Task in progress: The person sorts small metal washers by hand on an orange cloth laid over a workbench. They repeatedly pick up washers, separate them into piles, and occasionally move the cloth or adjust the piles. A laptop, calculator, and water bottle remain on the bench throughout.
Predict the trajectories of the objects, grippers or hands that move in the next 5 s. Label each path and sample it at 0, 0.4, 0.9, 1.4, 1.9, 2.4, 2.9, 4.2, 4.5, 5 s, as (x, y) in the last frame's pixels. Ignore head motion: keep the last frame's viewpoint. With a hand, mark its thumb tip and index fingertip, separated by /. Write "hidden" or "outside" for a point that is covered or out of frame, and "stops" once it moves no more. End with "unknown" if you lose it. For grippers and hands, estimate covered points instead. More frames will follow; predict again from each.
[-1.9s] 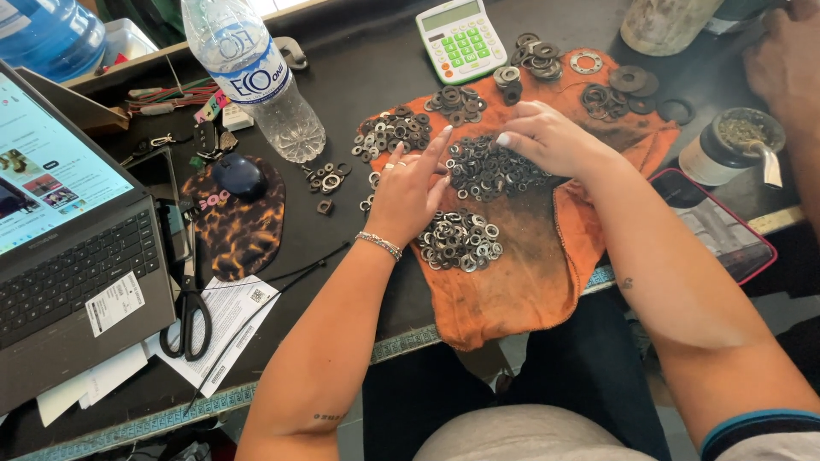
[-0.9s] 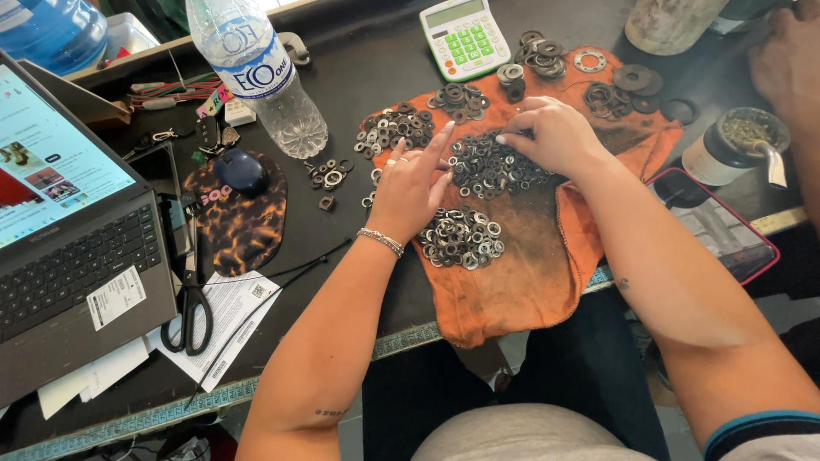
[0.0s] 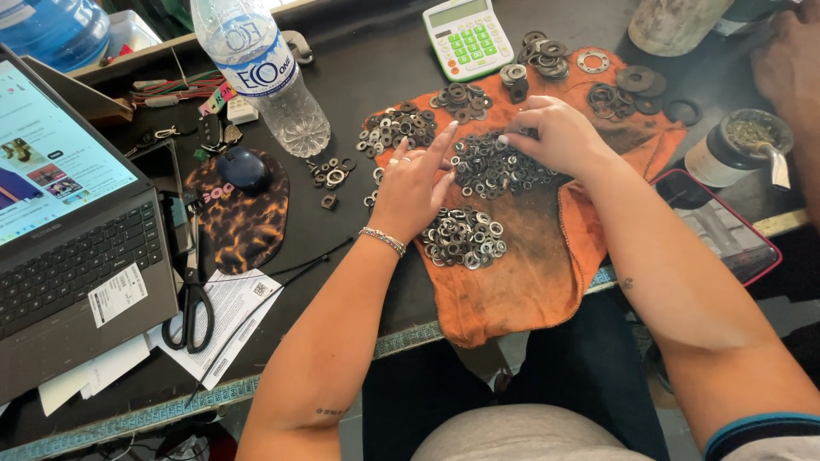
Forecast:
small silver washer: hidden hidden hidden hidden hidden (476, 152) (467, 175) (359, 142) hidden hidden
left hand: (451, 178)/(455, 126) (451, 180)/(456, 128) (451, 180)/(457, 128) (451, 180)/(456, 128) (452, 180)/(458, 128) (460, 181)/(457, 126) (467, 185)/(453, 124) (354, 144)/(328, 99) (369, 150)/(353, 108) (359, 132)/(337, 87)
right hand: (507, 139)/(510, 133) (498, 152)/(502, 143) (485, 156)/(490, 148) (492, 151)/(492, 138) (484, 160)/(485, 147) (477, 151)/(479, 146) (465, 172)/(469, 165) (493, 149)/(497, 143) stops

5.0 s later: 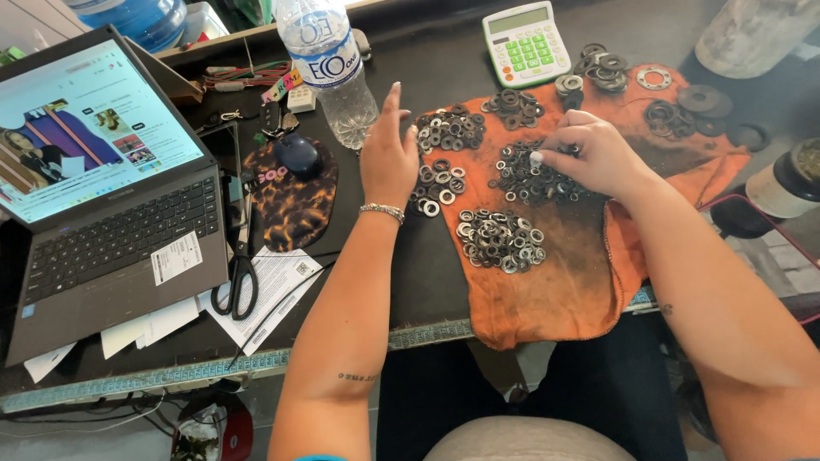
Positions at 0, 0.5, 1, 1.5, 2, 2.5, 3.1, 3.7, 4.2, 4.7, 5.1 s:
small silver washer: (536, 158) (534, 163) (530, 176) (518, 172) hidden hidden hidden hidden hidden hidden hidden
left hand: (411, 131)/(397, 86) (479, 164)/(480, 114) (473, 159)/(475, 118) (496, 177)/(492, 118) (463, 154)/(452, 106) (448, 143)/(436, 91) (470, 144)/(457, 100) (484, 151)/(465, 101) stops
right hand: (538, 158)/(544, 152) (537, 164)/(541, 157) (533, 177)/(537, 171) (520, 172)/(524, 164) (516, 173)/(518, 163) (554, 141)/(555, 126) (561, 131)/(560, 128) (554, 182)/(550, 161) (559, 163)/(549, 149) (542, 188)/(536, 171) (552, 174)/(548, 152)

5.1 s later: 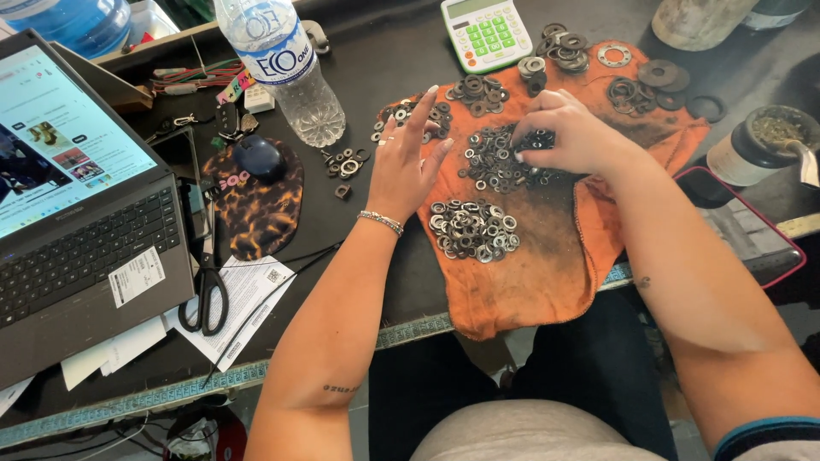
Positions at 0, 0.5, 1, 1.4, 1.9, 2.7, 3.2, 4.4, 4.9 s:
left hand: (451, 140)/(430, 90) (450, 142)/(433, 92) (451, 142)/(433, 91) (452, 143)/(434, 91) (448, 143)/(436, 94) (445, 145)/(438, 94) (445, 146)/(439, 96) (444, 146)/(438, 97) (460, 152)/(449, 102)
right hand: (522, 159)/(516, 137) (529, 168)/(524, 157) (525, 156)/(527, 149) (526, 153)/(526, 142) (521, 157)/(519, 151) (506, 155)/(503, 148) (505, 158)/(498, 146) (513, 145)/(512, 138) (505, 138)/(507, 130)

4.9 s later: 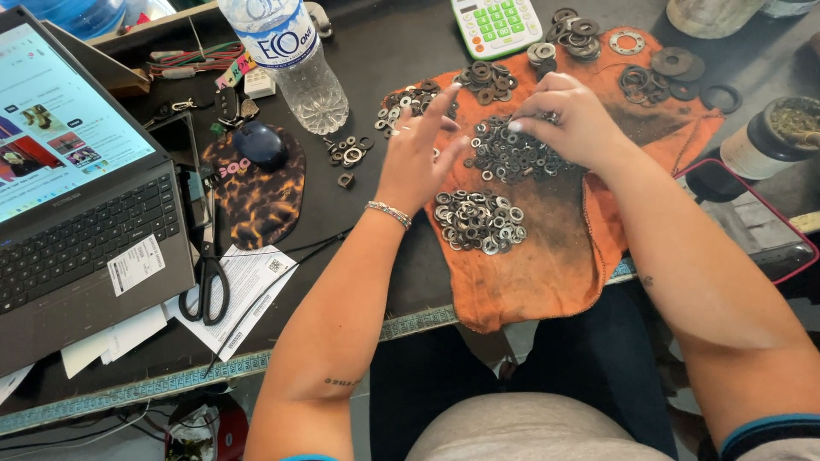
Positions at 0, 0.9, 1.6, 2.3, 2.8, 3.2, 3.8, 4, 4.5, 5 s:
left hand: (466, 141)/(457, 89) (489, 197)/(498, 142) (479, 168)/(484, 130) (474, 162)/(477, 120) (474, 158)/(474, 114) (484, 164)/(487, 113) (476, 155)/(482, 93) (472, 157)/(481, 94) (488, 195)/(507, 125) (496, 182)/(504, 142)
right hand: (512, 127)/(515, 119) (507, 135)/(503, 124) (526, 106)/(527, 99) (537, 125)/(535, 114) (536, 132)/(533, 117) (524, 137)/(523, 125) (528, 123)/(526, 103) stops

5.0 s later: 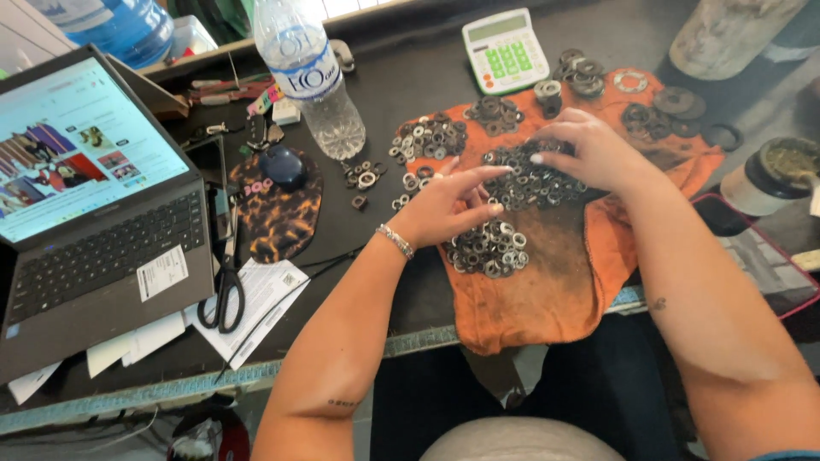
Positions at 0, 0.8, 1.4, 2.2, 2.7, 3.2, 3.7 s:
left hand: (499, 212)/(507, 175) (489, 191)/(492, 163) (491, 193)/(491, 165) (489, 193)/(492, 156) (471, 195)/(472, 170) (480, 195)/(475, 178) (481, 192)/(479, 178)
right hand: (535, 161)/(534, 139) (536, 151)/(537, 137) (541, 148)/(540, 136) (544, 145)/(542, 134) (547, 130)/(548, 117) (552, 133)/(558, 152) (548, 134)/(546, 152)

